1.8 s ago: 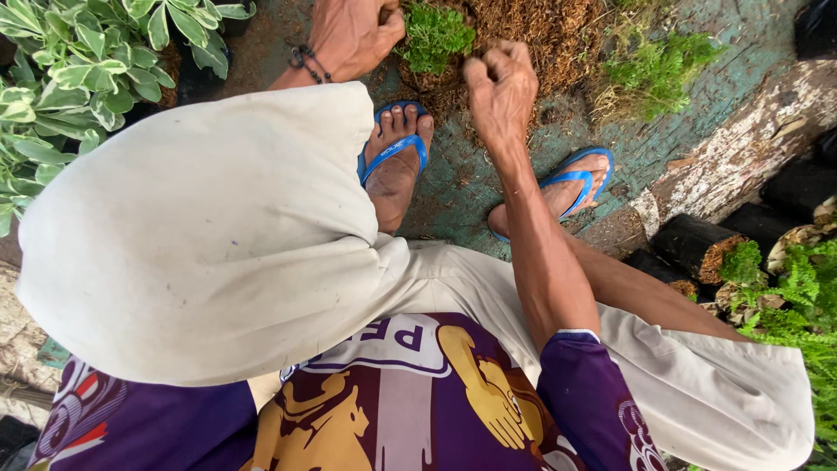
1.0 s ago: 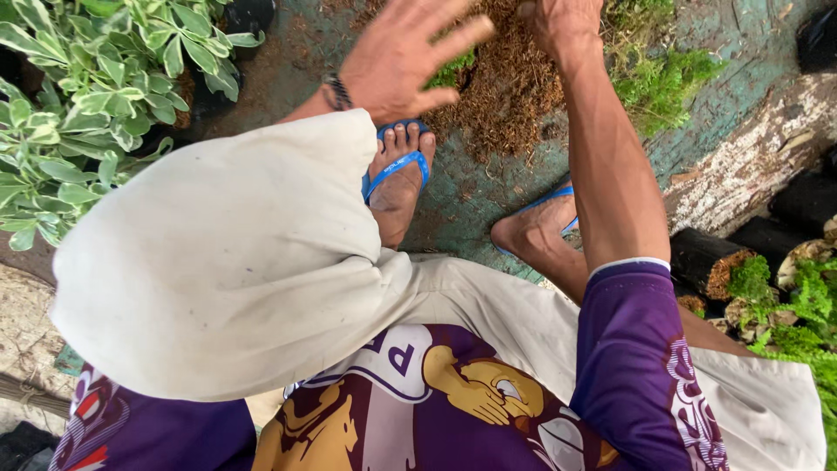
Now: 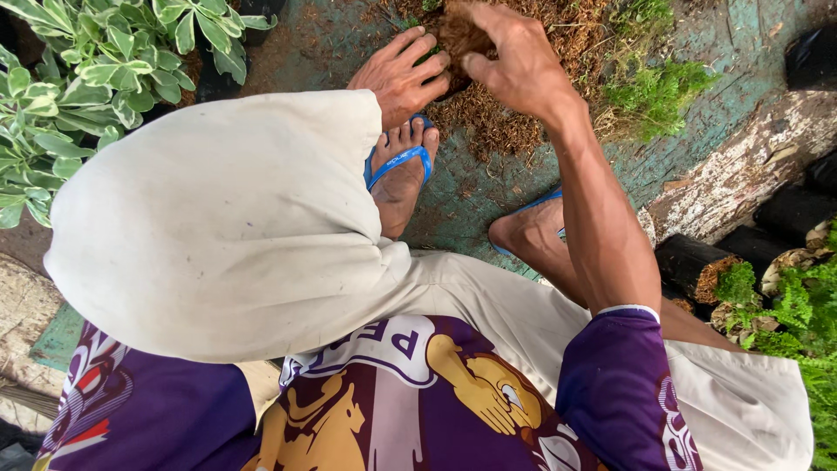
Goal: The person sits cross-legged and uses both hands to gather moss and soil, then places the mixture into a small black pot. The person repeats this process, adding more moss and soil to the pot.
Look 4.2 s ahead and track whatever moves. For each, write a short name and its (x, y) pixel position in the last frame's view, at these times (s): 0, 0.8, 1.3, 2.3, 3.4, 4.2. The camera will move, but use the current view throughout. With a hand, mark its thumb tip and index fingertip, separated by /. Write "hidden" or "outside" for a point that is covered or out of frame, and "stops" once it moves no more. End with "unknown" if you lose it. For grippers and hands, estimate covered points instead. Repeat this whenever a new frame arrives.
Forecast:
left hand: (427, 91)/(440, 77) (450, 73)/(456, 46) (452, 13)/(437, 5) (429, 98)/(416, 88) (449, 76)/(468, 64) (436, 74)/(447, 63)
right hand: (471, 55)/outside (506, 60)/(471, 18) (470, 114)/(484, 73) outside/(472, 11) (510, 79)/(516, 59) (501, 53)/(507, 22)

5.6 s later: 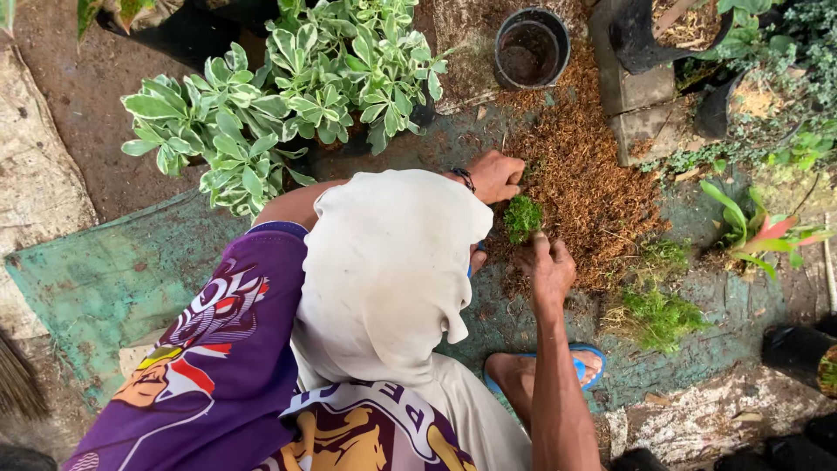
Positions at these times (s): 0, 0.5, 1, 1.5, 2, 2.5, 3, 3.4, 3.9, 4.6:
small black pot with green moss: (522, 218) (521, 235) (523, 247) (523, 244) (521, 238) (526, 235) (522, 229) (518, 224) (514, 218) (671, 379)
left hand: (521, 188)/(513, 178) (506, 252)/(507, 220) (526, 259)/(543, 247) (522, 245)/(545, 248) (503, 238)/(512, 232) (519, 218)/(536, 197) (499, 183)/(496, 176) (476, 175)/(474, 172) (486, 186)/(475, 192) (592, 270)/(592, 252)
right hand: (545, 237)/(537, 241) (571, 239)/(573, 223) (538, 294)/(543, 283) (557, 276)/(564, 268) (560, 271)/(573, 235) (538, 278)/(555, 235) (539, 204)/(547, 199) (507, 174)/(514, 175) (546, 235)/(547, 246) (709, 420)/(699, 409)

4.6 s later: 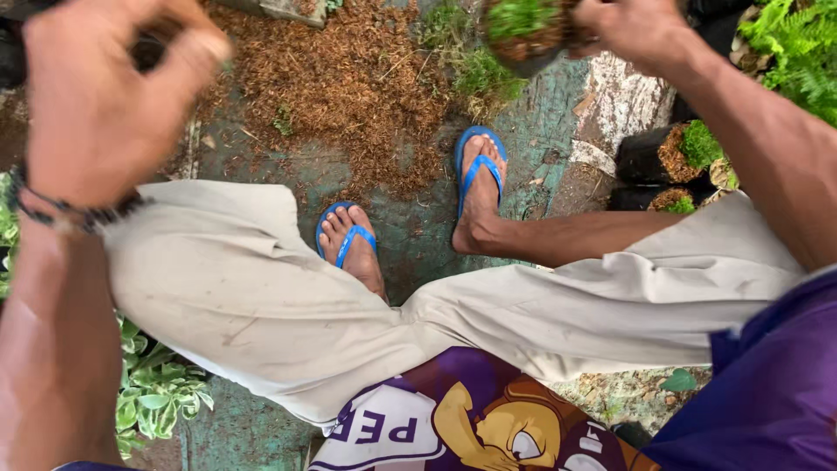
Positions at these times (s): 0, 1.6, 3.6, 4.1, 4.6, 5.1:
small black pot with green moss: (526, 31) (654, 91) (660, 56) stops
left hand: (236, 63)/(227, 53) (323, 142)/(324, 106) (586, 66)/(576, 69) (438, 26)/(413, 36) (288, 114)/(286, 107) (63, 118)/(61, 118)
right hand: (582, 13)/(573, 17) (691, 91)/(679, 102) (717, 154)/(725, 158) (657, 95)/(667, 99) (572, 30)/(578, 19) (547, 43)/(518, 55)

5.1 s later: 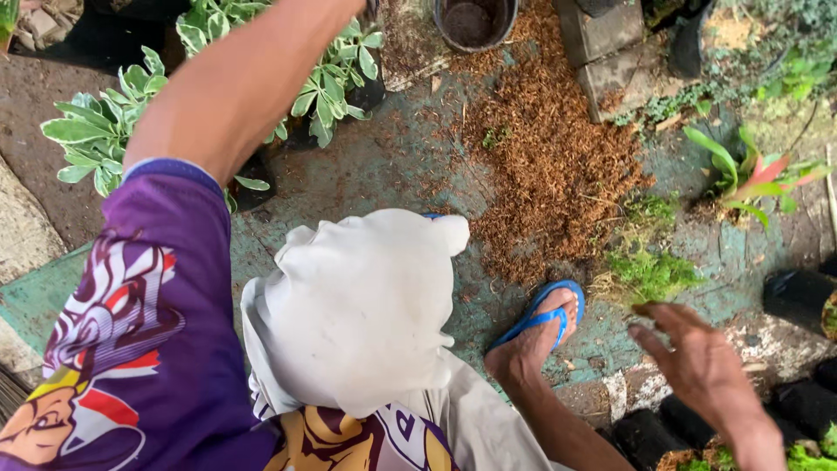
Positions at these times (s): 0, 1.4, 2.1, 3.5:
black plastic polybag pot: hidden (462, 108) (587, 198) (489, 184)
right hand: (664, 342)/(637, 318) (584, 160)/(543, 106) (589, 205)/(655, 191) (511, 214)/(538, 200)

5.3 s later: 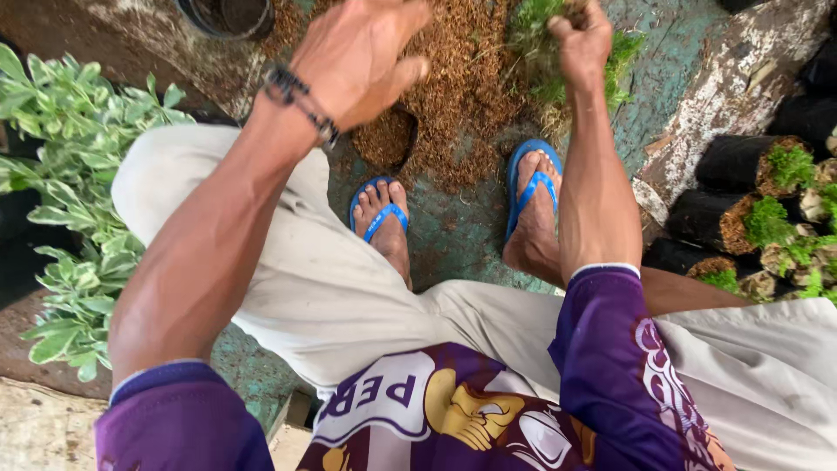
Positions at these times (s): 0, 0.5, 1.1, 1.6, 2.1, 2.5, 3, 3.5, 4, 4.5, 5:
clump of green moss: (549, 33) (552, 45) (559, 74) (706, 35) outside outside outside (582, 36) (564, 28) (552, 15) (600, 37)

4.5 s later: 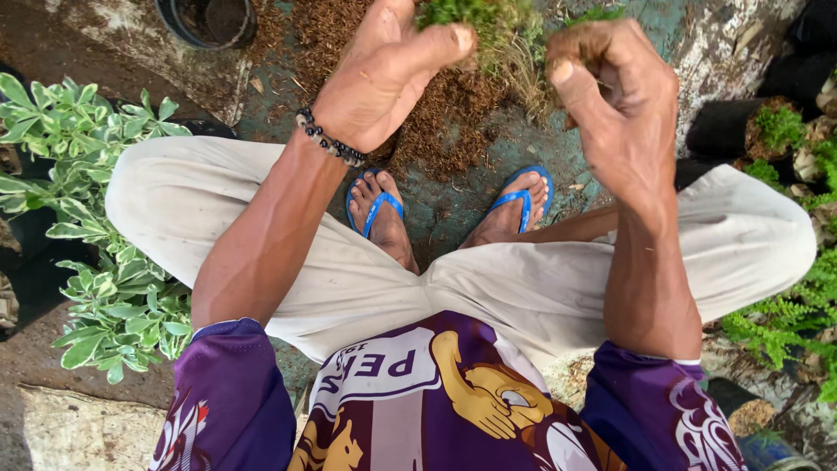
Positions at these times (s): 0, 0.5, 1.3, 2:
clump of green moss: (471, 16) (521, 29) (541, 53) (471, 53)
left hand: (460, 42)/outside (476, 51)/(487, 7) (507, 79)/(495, 51) (465, 77)/(477, 26)
right hand: (559, 63)/(565, 69) (535, 57)/(538, 63) (532, 72)/(541, 57) (537, 74)/(524, 55)

